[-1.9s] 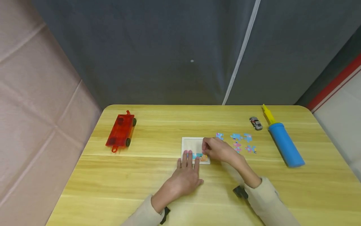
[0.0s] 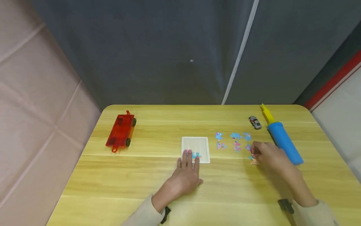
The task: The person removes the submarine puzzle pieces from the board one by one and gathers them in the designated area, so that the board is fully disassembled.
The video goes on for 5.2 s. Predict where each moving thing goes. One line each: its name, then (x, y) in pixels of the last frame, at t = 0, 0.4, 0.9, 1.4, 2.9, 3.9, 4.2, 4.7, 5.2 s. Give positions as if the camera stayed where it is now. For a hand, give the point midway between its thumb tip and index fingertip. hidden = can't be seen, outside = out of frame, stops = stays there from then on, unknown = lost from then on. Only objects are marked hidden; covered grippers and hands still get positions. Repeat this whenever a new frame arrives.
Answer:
blue puzzle piece with orange edge: (196, 156) (196, 156) (196, 156) (196, 156) (196, 156) (231, 154) (242, 159) stops
right hand: (256, 157) (257, 156) (259, 159) (245, 155) (201, 153) (237, 152) (248, 157) stops

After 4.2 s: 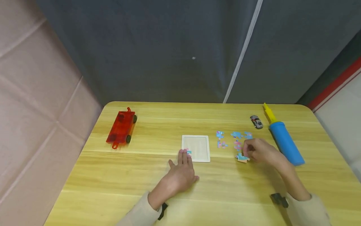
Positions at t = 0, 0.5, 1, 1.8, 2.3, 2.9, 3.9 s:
right hand: (248, 156) (247, 156) (247, 156) (232, 150) (193, 148) (187, 155) unknown

